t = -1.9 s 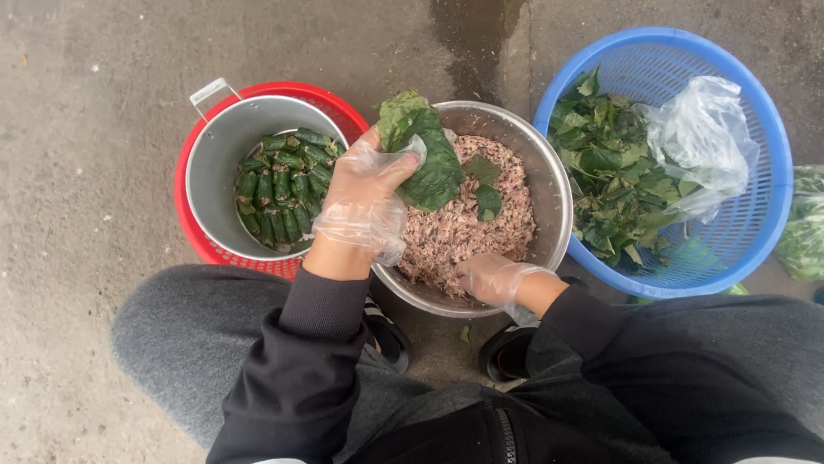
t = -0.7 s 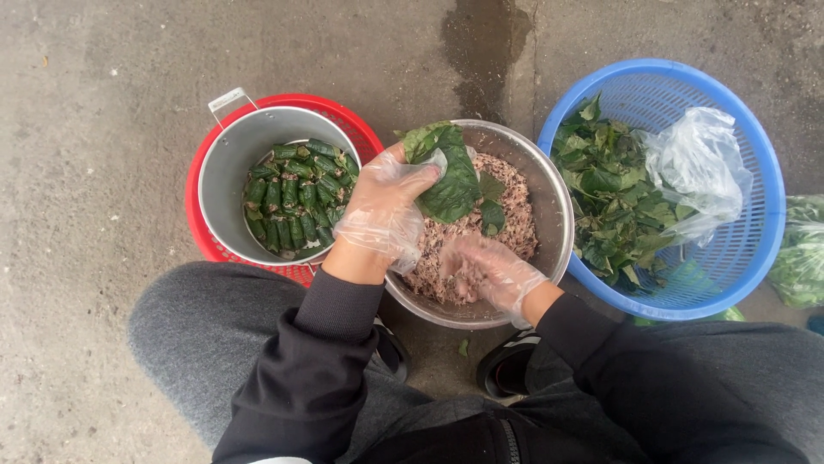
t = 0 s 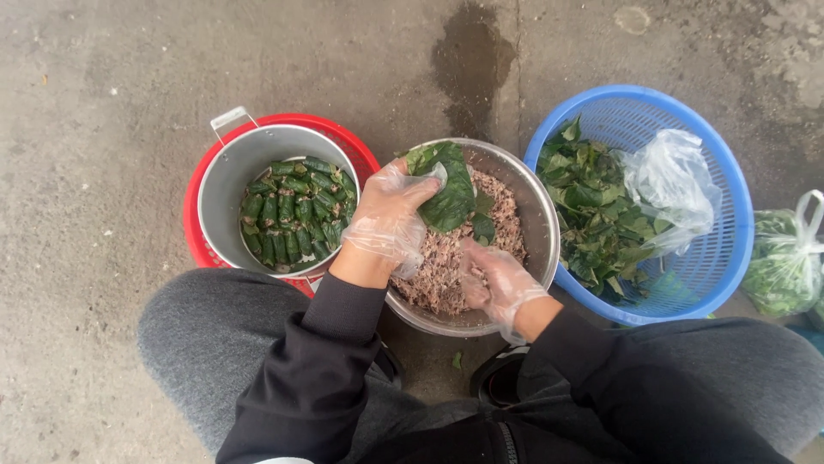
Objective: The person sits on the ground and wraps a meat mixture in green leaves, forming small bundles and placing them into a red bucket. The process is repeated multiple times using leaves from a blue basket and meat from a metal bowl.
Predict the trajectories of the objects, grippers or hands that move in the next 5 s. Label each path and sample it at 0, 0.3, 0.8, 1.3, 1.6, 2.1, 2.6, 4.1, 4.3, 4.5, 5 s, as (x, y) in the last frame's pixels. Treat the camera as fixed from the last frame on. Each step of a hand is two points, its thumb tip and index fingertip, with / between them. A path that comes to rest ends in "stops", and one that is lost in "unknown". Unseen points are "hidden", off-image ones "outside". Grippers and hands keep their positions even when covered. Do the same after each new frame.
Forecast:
large dark green wrapping leaf: (442, 187) (444, 197) (447, 223) (458, 228) (464, 245) (467, 249) (472, 246) (477, 224) (480, 235) stops
portion of minced meat: hidden (532, 224) (540, 222) (527, 224) (492, 240) (485, 242) (486, 243) (475, 228) (486, 240) (484, 240) (492, 243)
left hand: (448, 181)/(436, 158) (457, 191)/(448, 159) (446, 220)/(434, 210) (460, 222)/(451, 216) (468, 225)/(463, 220) (470, 220)/(467, 221) (498, 211)/(495, 220) (478, 198)/(461, 204) (497, 237)/(489, 226) (486, 235)/(480, 228) (502, 237)/(497, 229)
right hand: (462, 249)/(455, 262) (500, 244)/(495, 225) (522, 242)/(509, 226) (495, 238)/(499, 196) (507, 249)/(483, 203) (486, 249)/(479, 224) (479, 247)/(491, 232) (517, 226)/(515, 224) (495, 240)/(495, 227) (497, 245)/(497, 229) (489, 251)/(489, 228)

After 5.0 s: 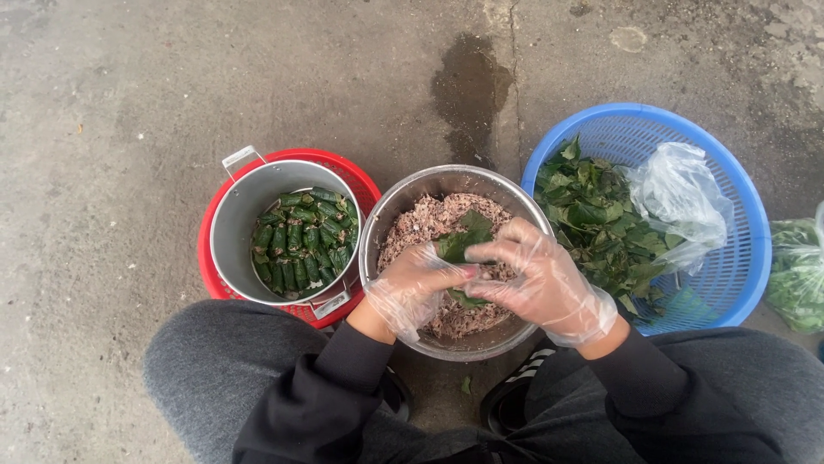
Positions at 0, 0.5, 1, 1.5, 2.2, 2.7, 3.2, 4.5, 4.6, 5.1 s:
large dark green wrapping leaf: (463, 266) (468, 258) (462, 256) (456, 253) (463, 242) (466, 245) (463, 249) (473, 249) stops
portion of minced meat: (474, 272) (468, 264) (464, 263) (460, 261) hidden hidden hidden hidden hidden hidden
left hand: (484, 265)/(483, 257) (455, 225)/(468, 231) (466, 239)/(467, 245) (459, 241)/(461, 238) (484, 254)/(476, 247) (482, 262)/(475, 251) (463, 255)/(456, 249) (485, 264)/(477, 254) (483, 263)/(477, 258) (498, 269)/(480, 238)
right hand: (468, 280)/(468, 258) (510, 238)/(499, 239) (486, 262)/(473, 246) (473, 281)/(461, 273) (491, 253)/(487, 245) (477, 255)/(482, 242) (474, 268)/(482, 239) (488, 265)/(491, 253) (491, 265)/(500, 244) (493, 256)/(498, 249)

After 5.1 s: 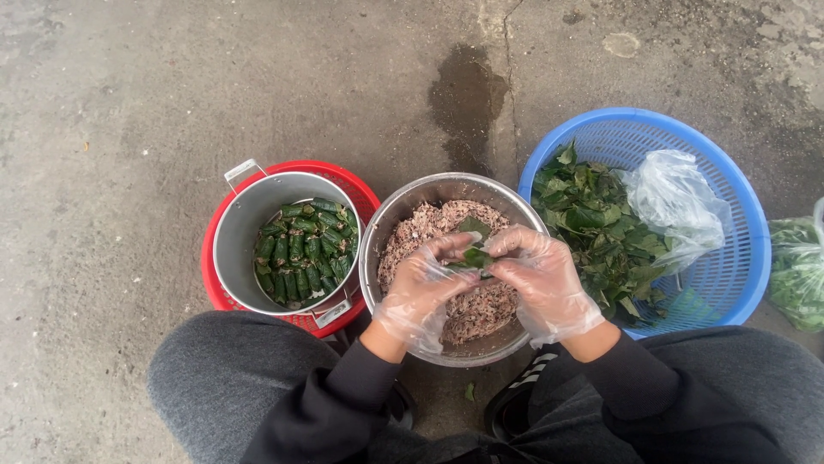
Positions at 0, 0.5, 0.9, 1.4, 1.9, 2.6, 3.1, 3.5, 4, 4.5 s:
large dark green wrapping leaf: (471, 259) (466, 271) (475, 264) (468, 265) (464, 271) (466, 289) (284, 223) hidden hidden hidden
left hand: (492, 274)/(474, 244) (464, 283)/(467, 268) (473, 278)/(470, 263) (487, 276)/(483, 259) (469, 278)/(474, 260) (480, 306)/(472, 281) (300, 214)/(303, 211) (299, 257)/(287, 261) (337, 300)/(336, 295) (331, 271)/(313, 278)
right hand: (486, 261)/(492, 254) (477, 284)/(477, 266) (483, 272)/(480, 261) (490, 272)/(480, 263) (479, 269)/(479, 273) (476, 294)/(466, 282) (485, 273)/(478, 250) (496, 273)/(493, 262) (505, 271)/(501, 268) (512, 269)/(510, 263)

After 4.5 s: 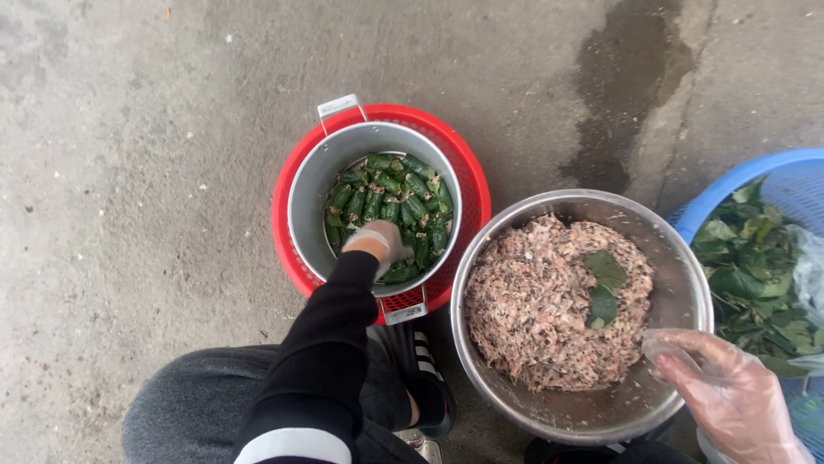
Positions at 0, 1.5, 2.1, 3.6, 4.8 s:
broad olive green leaf: hidden hidden hidden (681, 401) (611, 394)
left hand: (414, 253)/(391, 252) outside (632, 322)/(639, 329) (695, 396)/(623, 329) (630, 393)/(612, 371)
right hand: (660, 356)/(656, 345) (800, 429)/(742, 348) outside (688, 392)/(723, 402) (639, 394)/(649, 401)

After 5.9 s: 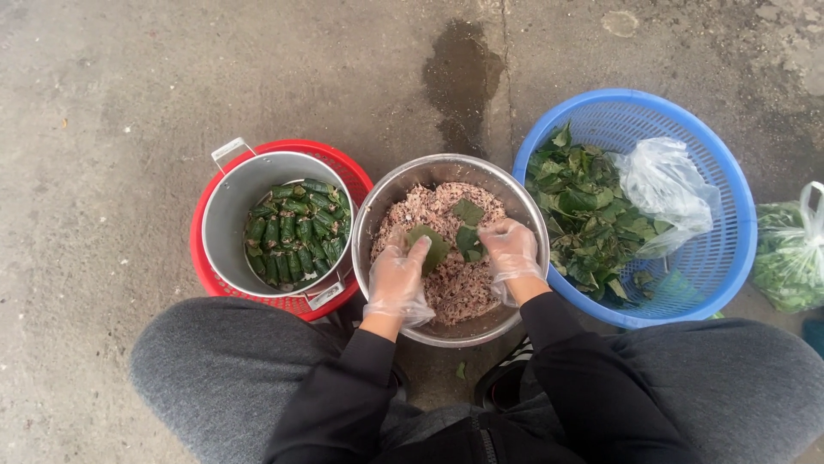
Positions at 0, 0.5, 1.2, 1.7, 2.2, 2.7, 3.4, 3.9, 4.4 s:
small green leaf: (469, 244) (461, 240) (456, 255) (464, 249) (457, 259) (461, 272) (455, 258) (406, 237) (399, 238)
left hand: (431, 237)/(410, 233) (460, 251)/(455, 236) (470, 263)/(471, 240) (458, 261)/(461, 246) (441, 245)/(448, 238) (445, 253)/(453, 248) (445, 237)/(429, 246) (395, 230)/(391, 231) (406, 227)/(381, 219)
right hand: (470, 234)/(482, 237) (458, 245)/(466, 240) (448, 258)/(457, 258) (465, 254)/(470, 259) (484, 224)/(480, 232) (449, 267)/(449, 263) (455, 250)/(463, 245) (477, 233)/(482, 223) (456, 216)/(458, 219)

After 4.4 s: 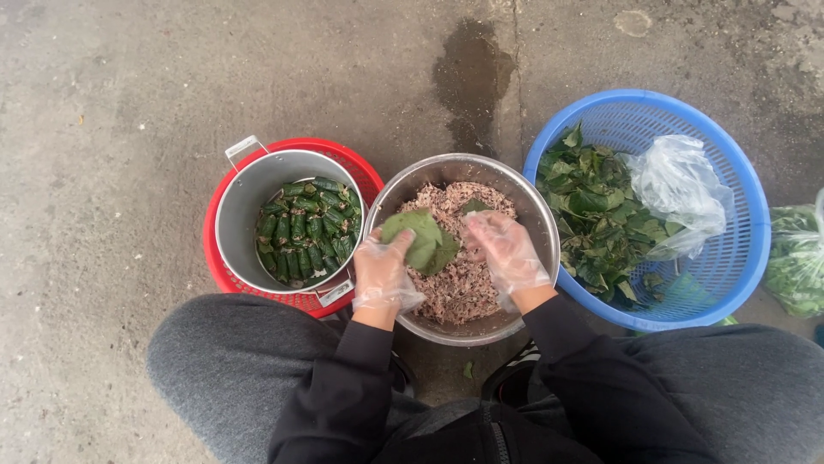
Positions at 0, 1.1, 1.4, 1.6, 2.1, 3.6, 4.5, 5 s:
broad olive green leaf: (438, 250) (454, 243) (467, 262) (468, 253) (445, 263) (405, 243) (460, 283) (447, 267)
small green leaf: (412, 238) (510, 227) stops
left hand: (419, 228)/(394, 219) (441, 232)/(424, 219) (433, 231)/(438, 231) (458, 247)/(462, 247) (453, 242)/(454, 240) (394, 230)/(385, 224) (469, 278)/(459, 275) (469, 272)/(461, 264)
right hand: (469, 217)/(470, 221) (465, 244)/(493, 237) (465, 249)/(476, 232) (468, 251)/(483, 233) (467, 275)/(455, 254) (467, 265)/(480, 258) (471, 284)/(477, 282) (489, 284)/(487, 249)

